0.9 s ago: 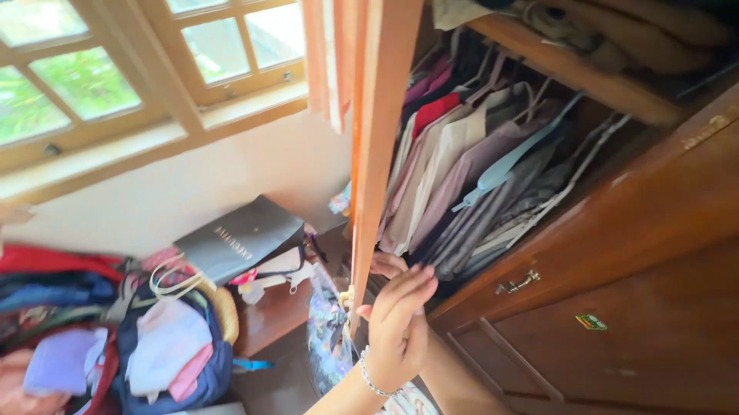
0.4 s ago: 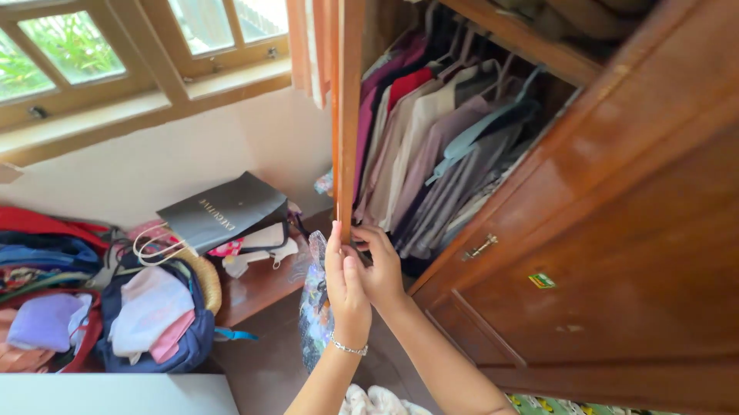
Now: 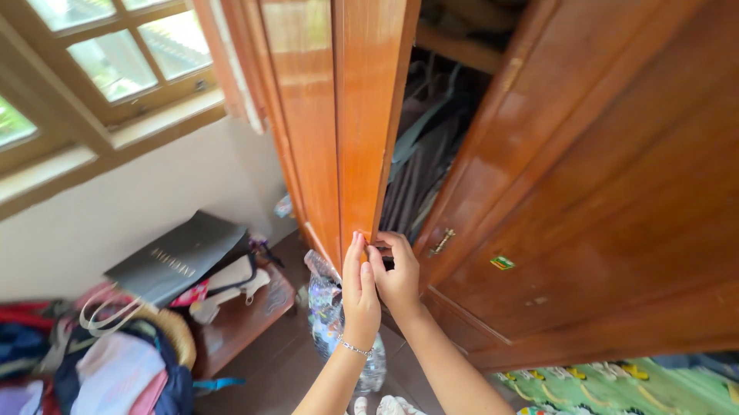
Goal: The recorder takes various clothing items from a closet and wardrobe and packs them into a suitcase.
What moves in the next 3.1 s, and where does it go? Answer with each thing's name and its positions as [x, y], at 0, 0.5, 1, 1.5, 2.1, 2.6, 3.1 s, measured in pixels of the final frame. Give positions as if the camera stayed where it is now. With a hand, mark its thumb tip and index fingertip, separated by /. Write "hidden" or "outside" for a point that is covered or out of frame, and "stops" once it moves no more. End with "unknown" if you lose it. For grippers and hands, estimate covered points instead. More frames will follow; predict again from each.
wooden wardrobe door: [335, 133] [356, 104] [369, 96] [373, 97] [373, 104] [386, 145] hidden
left hand: [366, 265]/[360, 237] [401, 243]/[399, 213] [411, 229]/[415, 195] [413, 228]/[417, 192] [416, 239]/[419, 203] [500, 320]/[519, 288] outside
right hand: [371, 246]/[374, 234] [418, 215]/[422, 205] [435, 193]/[449, 191] [435, 190]/[448, 191] [441, 208]/[449, 207] [525, 326]/[537, 321] outside

